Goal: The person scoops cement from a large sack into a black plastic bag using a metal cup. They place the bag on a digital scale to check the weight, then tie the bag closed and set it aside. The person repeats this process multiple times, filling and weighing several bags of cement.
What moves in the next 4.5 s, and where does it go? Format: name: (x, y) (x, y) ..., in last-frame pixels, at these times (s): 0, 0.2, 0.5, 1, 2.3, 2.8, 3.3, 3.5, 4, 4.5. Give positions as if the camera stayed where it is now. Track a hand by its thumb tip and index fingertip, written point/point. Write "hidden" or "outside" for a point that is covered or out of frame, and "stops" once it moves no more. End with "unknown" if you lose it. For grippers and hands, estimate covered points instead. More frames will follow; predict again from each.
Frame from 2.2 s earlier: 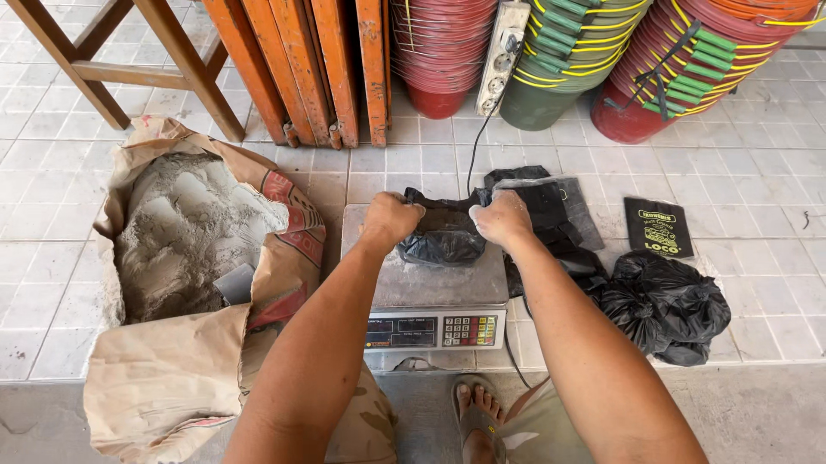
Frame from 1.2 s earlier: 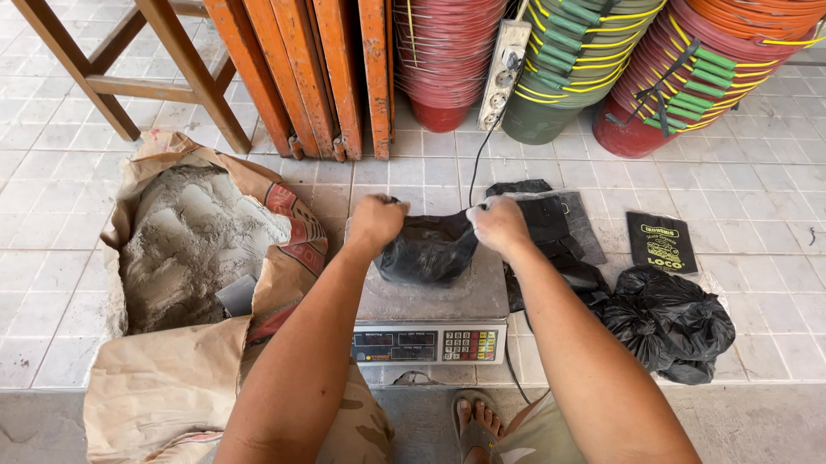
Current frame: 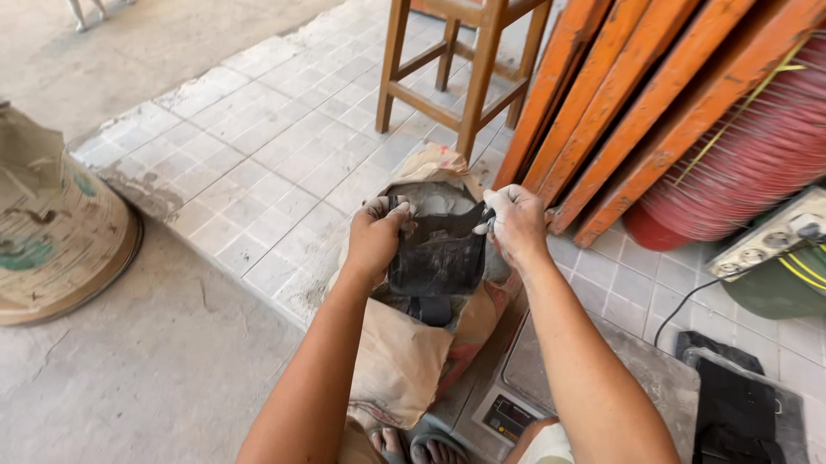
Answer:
black plastic bag of cement: (436, 255) (431, 257) (437, 265) (443, 254) (416, 260) (420, 264) (417, 274) (411, 259) (439, 258) (438, 262)
grey metal scoop cup: (432, 311) (432, 311) (432, 311) (421, 307) (432, 252) (436, 253) (439, 253) (446, 268) (437, 297) (434, 309)
left hand: (407, 204)/(410, 206) (404, 219)/(407, 220) (421, 230)/(421, 228) (424, 242)/(416, 235) (409, 254)/(403, 244) (409, 261)/(407, 247) (406, 248)/(407, 234) (406, 236)/(405, 226) stops
right hand: (485, 192)/(487, 205) (473, 209)/(474, 221) (473, 240)/(483, 238) (415, 307)/(444, 275) (421, 261)/(442, 244) (414, 262)/(442, 250) (446, 241)/(461, 240) (441, 280)/(462, 249) (441, 317)/(440, 283) (450, 278)/(470, 282)

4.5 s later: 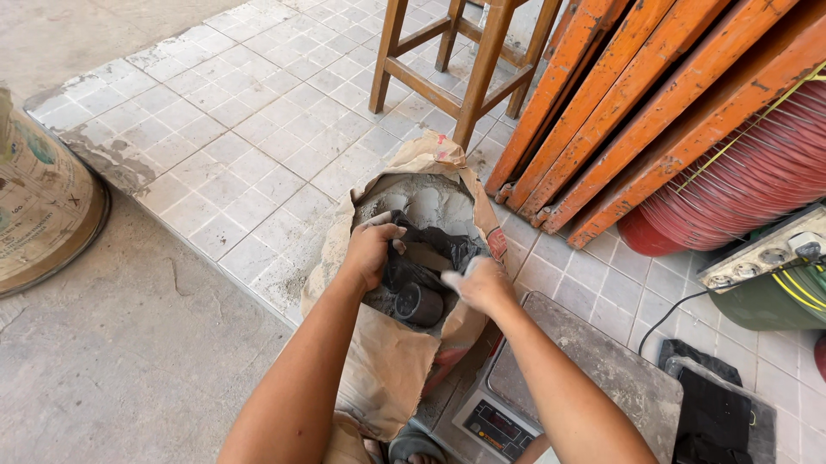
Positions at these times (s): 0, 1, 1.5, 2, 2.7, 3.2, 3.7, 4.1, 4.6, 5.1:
black plastic bag of cement: (429, 258) (478, 244) (615, 333) (634, 389) (641, 385) (634, 383) (642, 324) (498, 249) (430, 255) (430, 256)
left hand: (402, 233)/(400, 214) (464, 190)/(453, 166) (613, 273)/(602, 253) (634, 343)/(620, 329) (644, 353)/(614, 321) (639, 342)/(613, 331) (625, 233)/(624, 253) (464, 186)/(471, 205) (405, 220)/(406, 214) (416, 247)/(412, 235)
right hand: (441, 276)/(462, 281) (552, 210)/(540, 228) (709, 319)/(692, 332) (701, 392)/(692, 398) (703, 389)/(700, 390) (702, 388)/(702, 390) (743, 281)/(719, 297) (567, 195)/(558, 212) (471, 225)/(484, 228) (415, 304)/(442, 290)

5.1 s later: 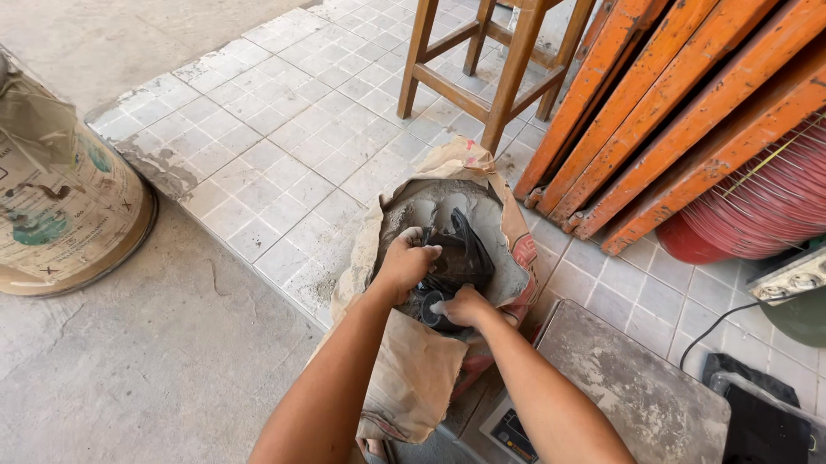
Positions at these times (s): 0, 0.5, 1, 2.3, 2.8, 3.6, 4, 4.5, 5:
black plastic bag of cement: (456, 258) (445, 264) (451, 249) (443, 271) (456, 251) (453, 258) (465, 237) (507, 243) (678, 347)
grey metal scoop cup: (438, 308) (465, 255) (452, 255) (467, 248) (449, 299) (454, 306) stops
left hand: (441, 248)/(437, 237) (437, 259)/(435, 245) (432, 265)/(422, 248) (429, 255)/(420, 238) (434, 243)/(423, 228) (440, 246)/(429, 229) (446, 219)/(431, 194) (494, 209)/(482, 179) (683, 308)/(682, 283)
right hand: (441, 306)/(468, 292) (454, 276)/(477, 237) (444, 271)/(470, 247) (460, 260)/(489, 230) (451, 326)/(448, 289) (480, 243)/(484, 247) (504, 227)/(502, 242) (547, 228)/(540, 239) (732, 348)/(723, 360)

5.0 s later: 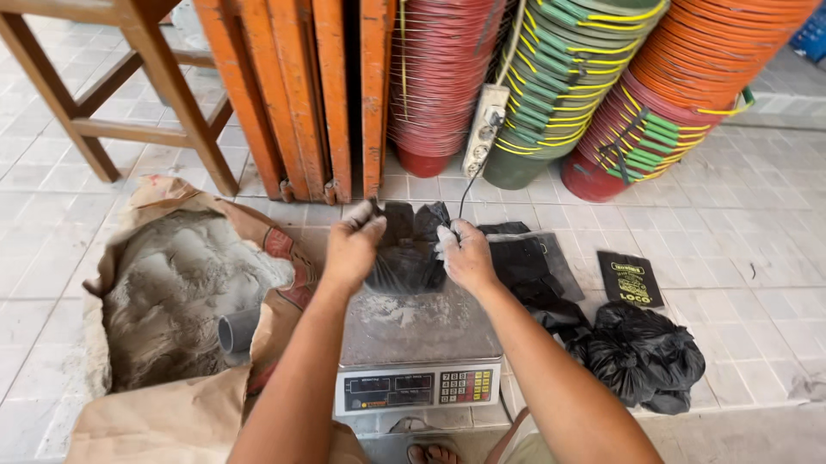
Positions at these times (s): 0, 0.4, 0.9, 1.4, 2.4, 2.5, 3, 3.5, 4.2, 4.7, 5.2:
black plastic bag of cement: (408, 251) (438, 279) (442, 284) (444, 281) (431, 290) (427, 285) (331, 227) (201, 278) (217, 271) (212, 284) (208, 276)
grey metal scoop cup: (239, 331) (239, 331) (239, 331) (239, 331) (239, 331) (239, 331) (239, 331) (239, 331) (233, 331) (199, 263) (213, 282)
left hand: (384, 223)/(379, 205) (420, 246)/(413, 239) (416, 267)/(412, 268) (432, 269)/(426, 270) (427, 243)/(420, 246) (418, 240)/(414, 244) (272, 189)/(276, 187) (132, 256)/(131, 245) (188, 281)/(177, 268) (182, 291)/(174, 279) (181, 298)/(176, 280)
right hand: (442, 230)/(443, 241) (484, 266)/(481, 275) (475, 265)/(485, 269) (474, 258)/(483, 259) (461, 240)/(510, 226) (453, 247)/(499, 234) (391, 169)/(387, 173) (236, 219)/(235, 224) (226, 330)/(252, 301) (182, 271)/(206, 247) (201, 298)/(223, 267)

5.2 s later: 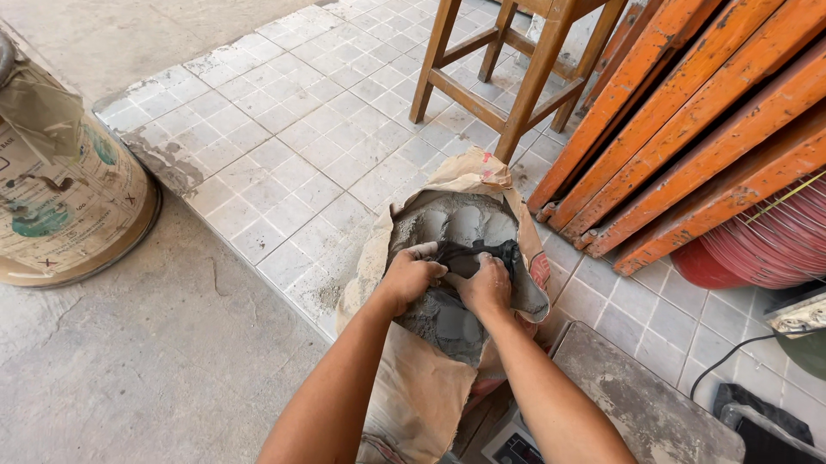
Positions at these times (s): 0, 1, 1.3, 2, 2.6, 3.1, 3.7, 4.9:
black plastic bag of cement: (470, 263) (465, 257) (451, 266) (459, 263) (454, 272) (456, 267) (461, 260) (486, 245)
grey metal scoop cup: (463, 267) (455, 301) (483, 285) (475, 274) (470, 267) (464, 278) (455, 295) (467, 330)
left hand: (444, 270)/(442, 248) (437, 252)/(432, 231) (438, 253)/(432, 234) (437, 271)/(429, 246) (438, 274)/(433, 245) (440, 274)/(434, 245) (434, 259)/(428, 233) (479, 230)/(471, 189)
right hand: (450, 275)/(476, 259) (451, 327)/(455, 304) (470, 295)/(503, 266) (440, 273)/(467, 258) (456, 269)/(485, 258) (442, 270)/(466, 261) (452, 324)/(461, 284) (538, 237)/(533, 244)

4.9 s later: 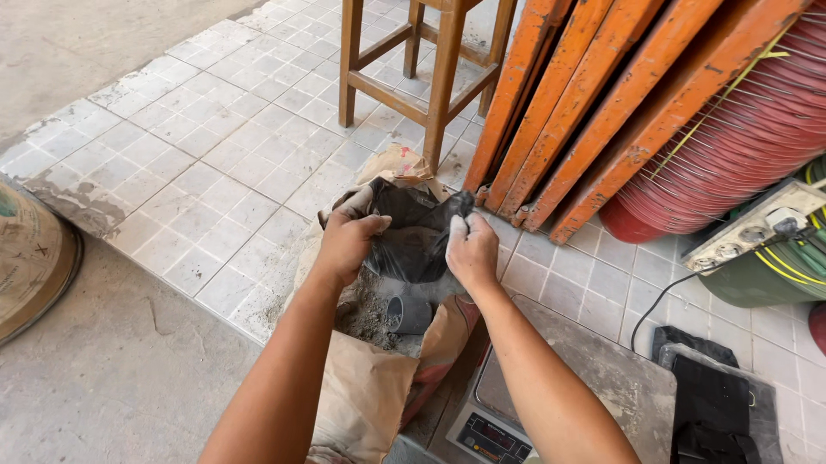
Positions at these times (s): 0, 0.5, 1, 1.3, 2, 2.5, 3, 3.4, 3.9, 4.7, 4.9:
black plastic bag of cement: (409, 235) (455, 261) (619, 342) (627, 377) (629, 389) (636, 390) (649, 401) (649, 401) (649, 401) (627, 388) (632, 402)
left hand: (395, 221)/(385, 182) (441, 235)/(426, 201) (608, 293)/(611, 293) (625, 324)/(620, 329) (622, 358)/(603, 348) (629, 362)/(605, 351) (668, 365)/(608, 335) (663, 378)/(611, 356) (657, 372)/(606, 347) (625, 350)/(615, 337) (650, 371)/(649, 369)
right hand: (460, 219)/(458, 227) (513, 232)/(512, 249) (679, 326)/(668, 342) (681, 365)/(671, 371) (681, 379)/(688, 375) (681, 373)/(709, 377) (716, 382)/(742, 386) (710, 388)/(737, 389) (702, 381)/(728, 381) (666, 358)/(657, 349) (660, 354)/(662, 357)

